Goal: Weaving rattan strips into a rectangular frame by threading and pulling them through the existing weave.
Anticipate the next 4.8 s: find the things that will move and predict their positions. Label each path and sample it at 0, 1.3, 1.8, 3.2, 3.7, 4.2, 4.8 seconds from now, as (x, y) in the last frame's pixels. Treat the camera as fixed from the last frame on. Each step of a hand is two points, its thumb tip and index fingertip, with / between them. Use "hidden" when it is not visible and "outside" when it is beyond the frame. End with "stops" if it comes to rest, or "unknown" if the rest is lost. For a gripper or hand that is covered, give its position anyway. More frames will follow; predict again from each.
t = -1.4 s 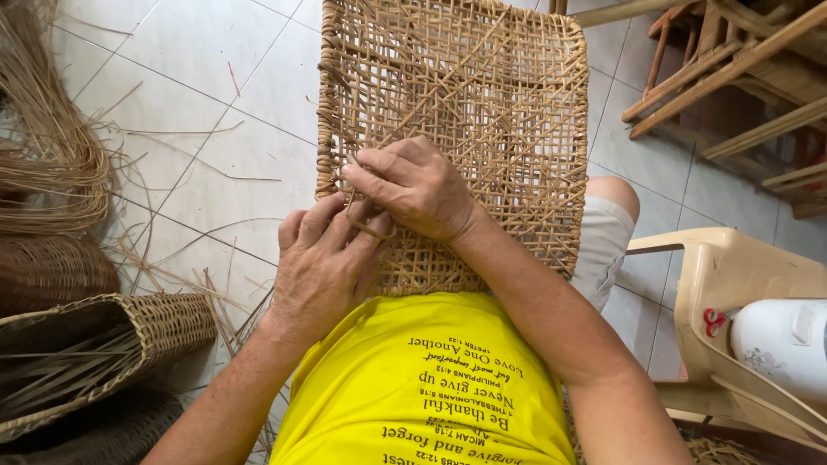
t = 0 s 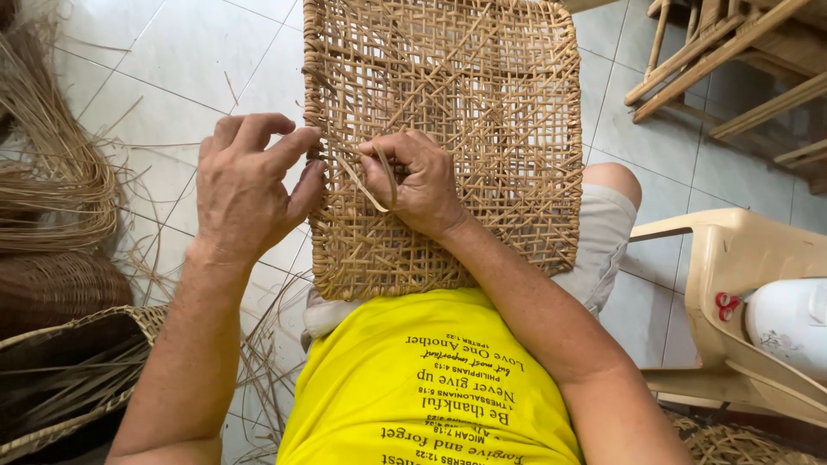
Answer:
thin rattan strip: (380, 207) (386, 200) (364, 184) (381, 205) (360, 206) (360, 202) (361, 214)
left hand: (317, 159)/(313, 135) (307, 145)/(317, 129) (325, 146)/(329, 132) (366, 223)/(364, 216) (365, 240)/(356, 242) (366, 251)/(361, 251) (369, 252)/(363, 252)
right hand: (362, 163)/(363, 151) (377, 153)/(374, 143) (363, 167)/(354, 160) (366, 165)/(355, 155) (360, 175)/(347, 167) (360, 169)/(346, 162) (355, 191)/(342, 184)

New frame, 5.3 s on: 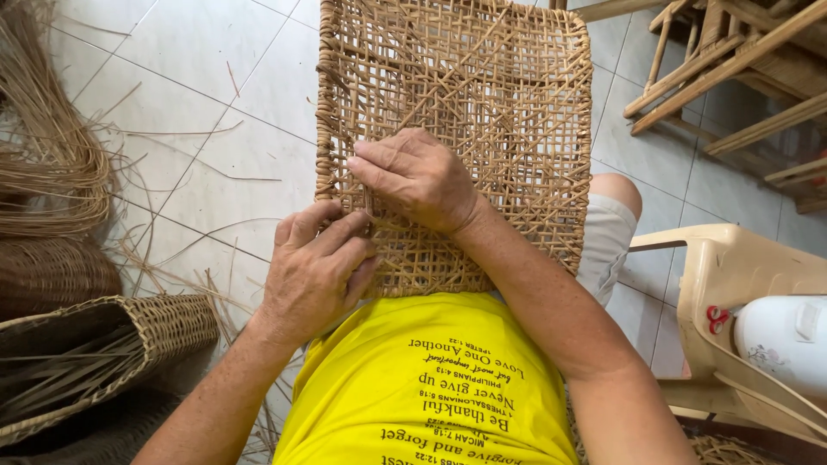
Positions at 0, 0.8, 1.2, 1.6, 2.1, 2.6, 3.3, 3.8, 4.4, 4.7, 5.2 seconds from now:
thin rattan strip: (368, 201) (387, 205) (390, 211) (390, 209) (382, 207) (381, 209) (376, 206) (372, 200) (374, 191) (382, 201) (353, 164)
left hand: (375, 251)/(369, 253) (376, 252)/(369, 254) (377, 251)/(370, 252) (365, 240)/(360, 236) (328, 155)/(315, 143) (328, 152)/(321, 147) (317, 138)/(318, 142) (302, 134)/(305, 144) (262, 93)/(260, 91) (322, 144)/(304, 114) (293, 110)/(288, 118)
right hand: (368, 169)/(354, 164) (358, 158)/(352, 156) (362, 160)/(361, 151) (370, 161)/(369, 153) (370, 157)/(368, 151) (370, 157)/(361, 154) (365, 159)/(357, 150) (367, 157)/(356, 152) (359, 154)/(353, 146) (355, 164)/(349, 143) (344, 160)/(352, 151)

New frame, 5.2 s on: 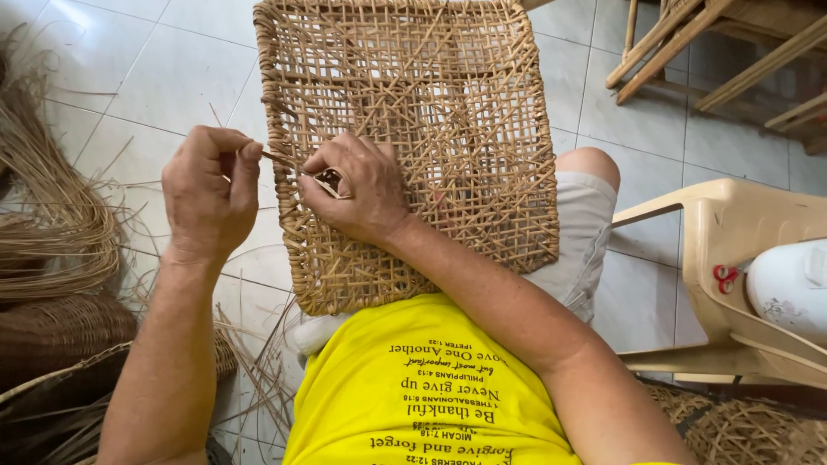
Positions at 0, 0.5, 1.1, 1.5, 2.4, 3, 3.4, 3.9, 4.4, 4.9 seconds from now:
thin rattan strip: (317, 182) (202, 136) (203, 104) (176, 91) (119, 77) (152, 62) (167, 109) (201, 213) (159, 142) (178, 172)
left hand: (249, 140)/(246, 148) (101, 81)/(90, 83) (216, 110)/(260, 122) (186, 91)/(228, 105) (118, 84)/(183, 82) (152, 64)/(198, 105) (268, 142)/(263, 133) (281, 135)/(278, 130) (265, 143)/(256, 137) (258, 146)/(257, 141)
right hand: (308, 180)/(314, 170) (312, 177)/(321, 180) (315, 173)/(310, 172) (316, 172)/(326, 178) (333, 168)/(318, 171) (329, 170)/(313, 170) (334, 170)/(315, 167) (341, 165)/(314, 160) (343, 164)/(316, 156) (403, 136)/(383, 125)

